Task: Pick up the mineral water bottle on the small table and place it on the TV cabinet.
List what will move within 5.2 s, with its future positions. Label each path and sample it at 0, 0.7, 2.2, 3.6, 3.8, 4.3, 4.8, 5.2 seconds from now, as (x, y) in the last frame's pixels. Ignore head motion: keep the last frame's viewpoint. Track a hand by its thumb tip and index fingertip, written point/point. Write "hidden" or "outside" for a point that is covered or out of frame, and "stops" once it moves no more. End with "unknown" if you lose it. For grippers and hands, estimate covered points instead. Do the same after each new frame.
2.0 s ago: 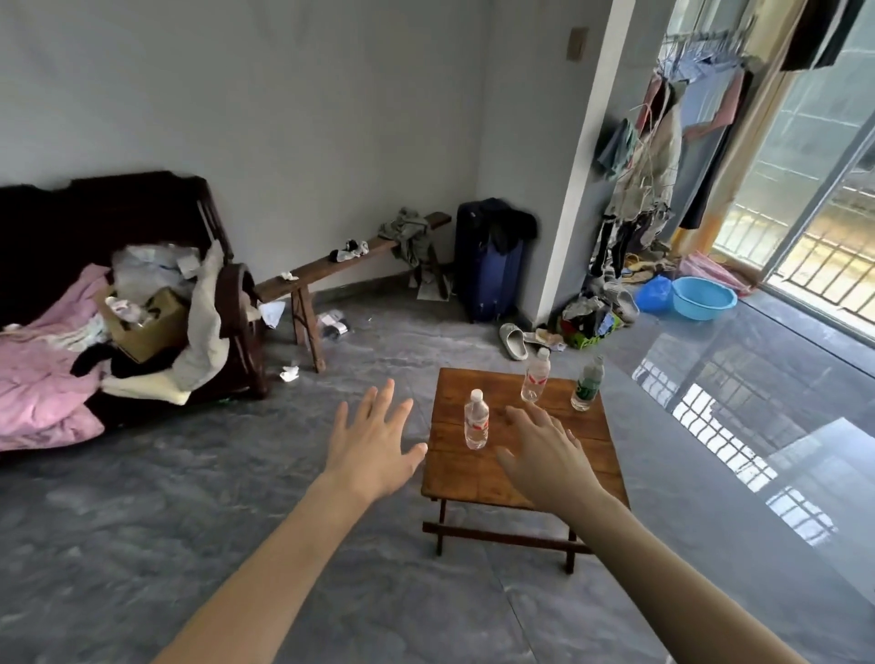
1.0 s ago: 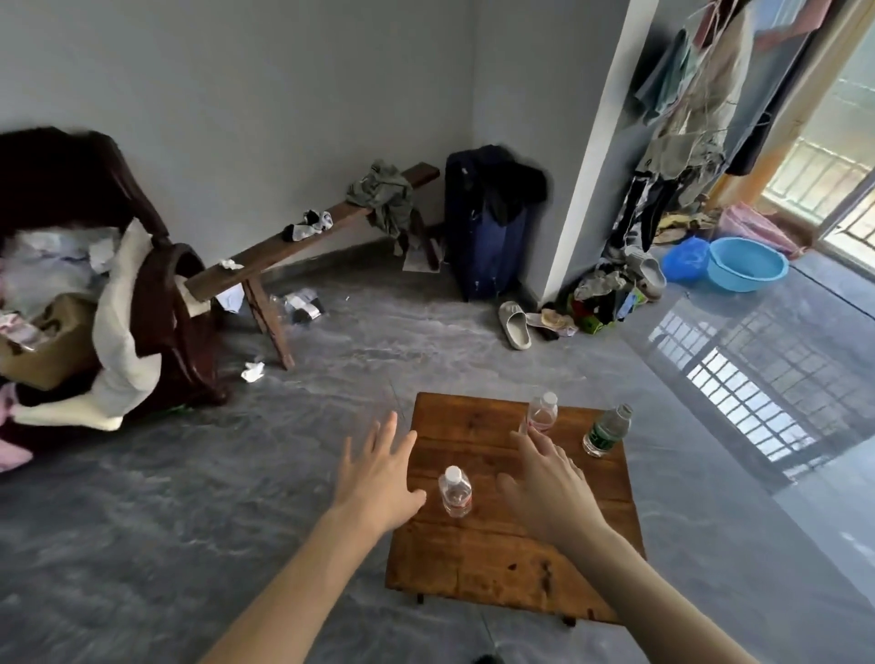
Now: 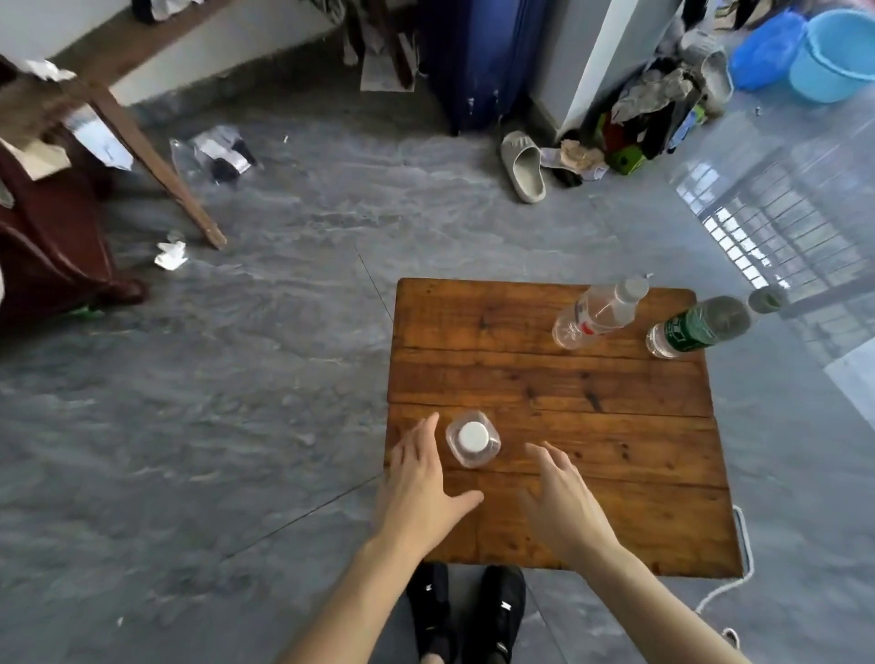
left hand: (486, 489)/(431, 407) (508, 462)/(485, 409) unknown
right hand: (525, 490)/(529, 441) (506, 444)/(489, 443) unknown

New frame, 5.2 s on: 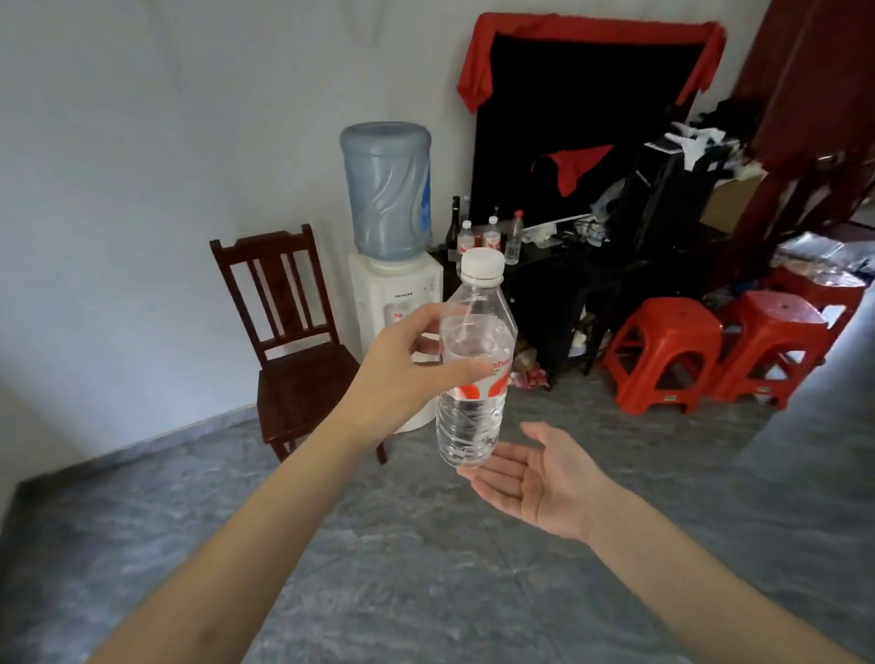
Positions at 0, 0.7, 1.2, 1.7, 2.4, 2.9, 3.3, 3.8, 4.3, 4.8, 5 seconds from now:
clear water bottle with red label and white cap: (476, 361) (526, 279) (549, 231) (587, 216) (578, 195) (555, 200) (541, 243) (532, 258) (532, 262) (532, 262) hidden
left hand: (485, 365)/(476, 317) (544, 253)/(532, 235) (562, 211)/(557, 193) (600, 198)/(594, 183) (593, 180)/(589, 165) (567, 184)/(557, 171) (550, 226)/(540, 218) (544, 241)/(533, 236) (535, 243)/(523, 232) (494, 206)/(475, 202) (489, 218)/(465, 215)
right hand: (518, 426)/(477, 455) (552, 329)/(520, 348) (556, 267)/(535, 280) (606, 243)/(585, 257) (599, 221)/(584, 230) (566, 218)/(557, 226) (548, 249)/(543, 253) (542, 263)/(538, 274) (538, 225)/(536, 234) (506, 193)/(494, 194) (491, 206)/(473, 204)

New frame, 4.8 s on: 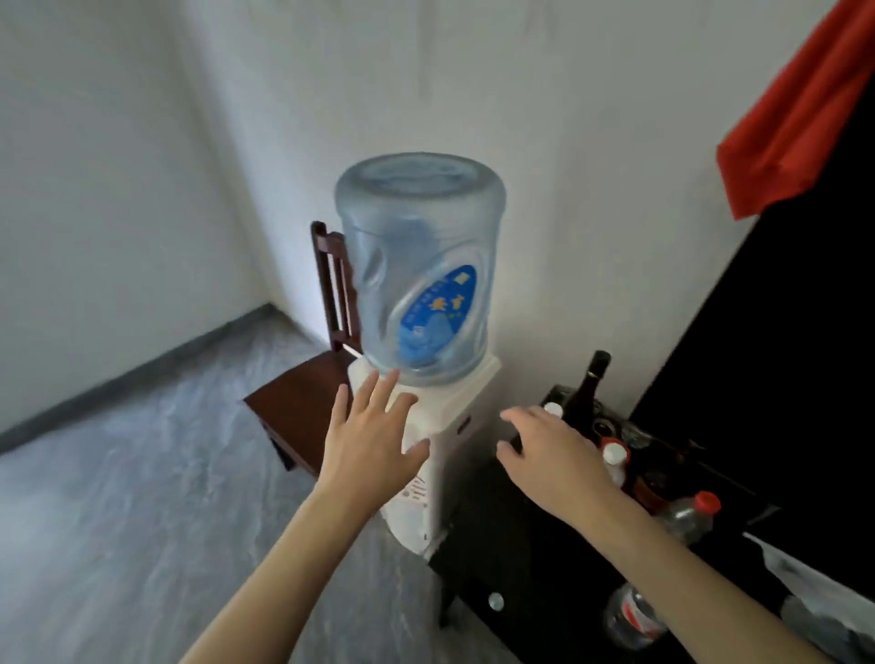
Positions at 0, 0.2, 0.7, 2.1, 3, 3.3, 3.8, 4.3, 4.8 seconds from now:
left hand: (430, 436)/(417, 392) (259, 445)/(233, 396) outside outside outside outside outside outside outside
right hand: (499, 437)/(501, 413) (327, 428)/(333, 392) outside outside outside outside outside outside outside

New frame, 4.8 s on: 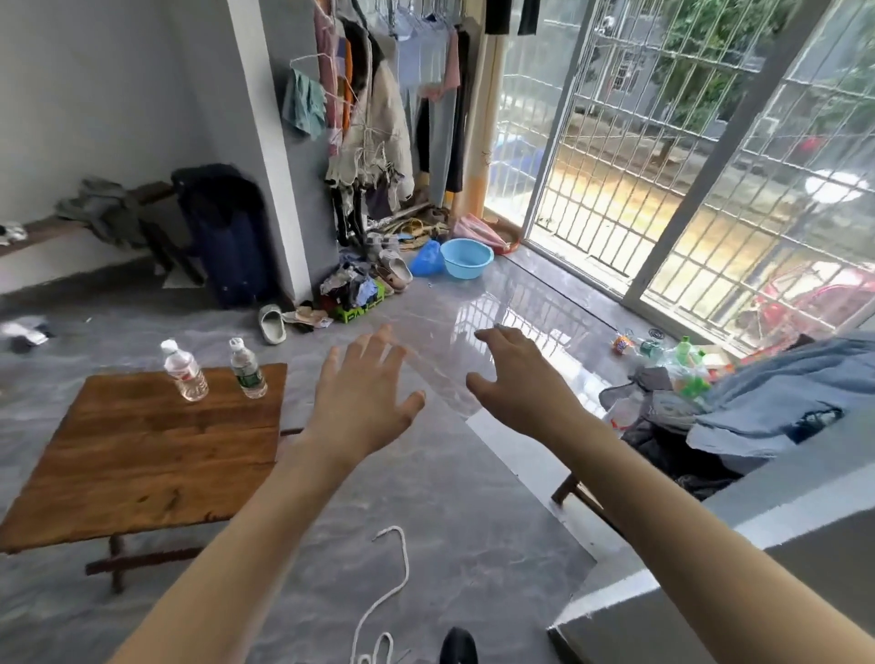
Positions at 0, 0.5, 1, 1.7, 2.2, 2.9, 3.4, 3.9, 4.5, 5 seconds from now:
clear water bottle with green label: (247, 370) (247, 370) (247, 370) (247, 370) (247, 370) (247, 370) (232, 352) (192, 235) (245, 65) (356, 23)
left hand: (424, 388)/(410, 340) (395, 308)/(371, 282) (297, 259)/(271, 246) (228, 275)/(199, 277) (239, 301)/(201, 307) (266, 366)/(225, 379) (248, 351)/(223, 356) (208, 235)/(183, 234) (256, 74)/(237, 56) (363, 30)/(354, 13)
right hand: (471, 374)/(477, 329) (425, 297)/(423, 270) (325, 239)/(320, 225) (254, 248)/(239, 242) (253, 283)/(240, 287) (270, 367)/(252, 372) (248, 362)/(249, 373) (227, 271)/(222, 288) (276, 131)/(264, 143) (371, 91)/(360, 88)

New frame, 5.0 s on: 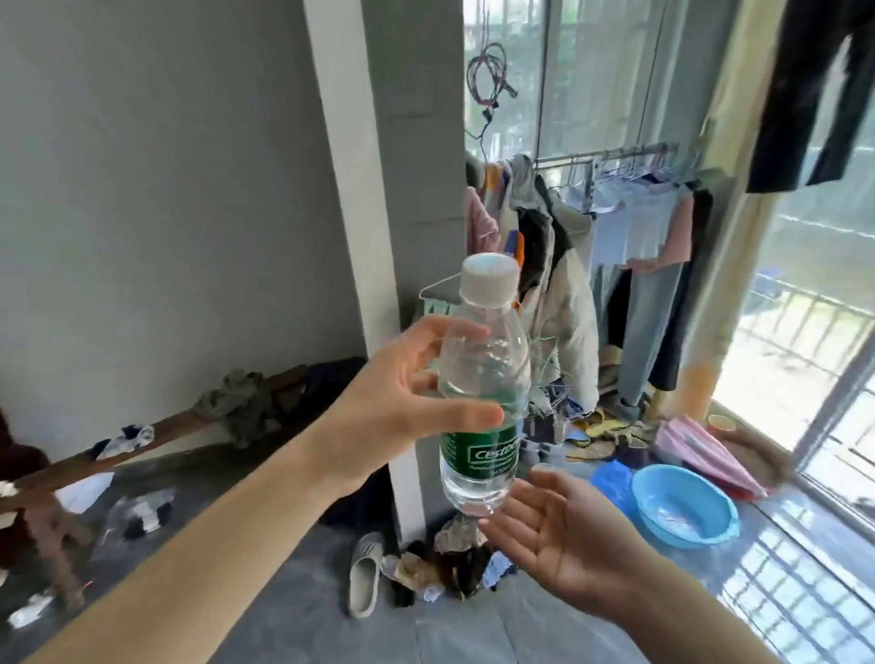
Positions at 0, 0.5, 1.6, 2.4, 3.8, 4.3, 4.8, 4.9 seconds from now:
clear water bottle with green label: (484, 390) (803, 401) hidden hidden hidden hidden hidden hidden
left hand: (499, 430)/(489, 343) (815, 431)/(823, 357) unknown
right hand: (523, 478)/(489, 494) (792, 530)/(725, 513) unknown

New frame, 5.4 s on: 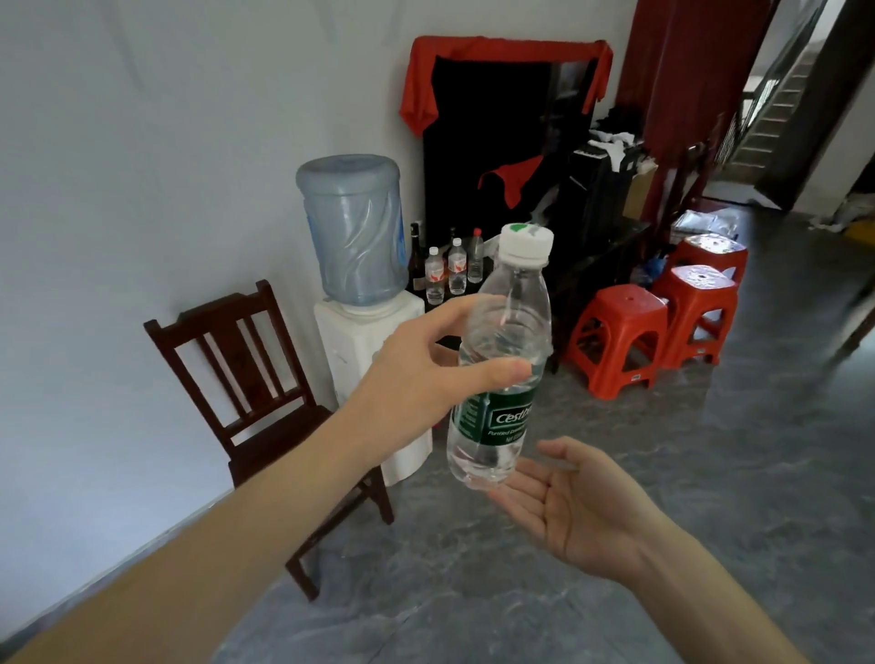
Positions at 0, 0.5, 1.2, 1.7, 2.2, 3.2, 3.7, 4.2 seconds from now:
clear water bottle with green label: (500, 361) (496, 275) (480, 205) (510, 175) (555, 152) (538, 174) (530, 205) (526, 251)
left hand: (523, 370)/(516, 311) (507, 272)/(502, 243) (488, 202)/(491, 185) (513, 170)/(515, 159) (562, 143)/(556, 140) (543, 173)/(534, 165) (536, 206)/(520, 199) (533, 252)/(519, 248)
right hand: (527, 448)/(479, 464) (521, 349)/(488, 361) (493, 256)/(472, 264) (529, 229)/(509, 239) (568, 199)/(549, 208) (550, 206)/(540, 216) (537, 235)/(534, 244) (530, 275)/(528, 285)

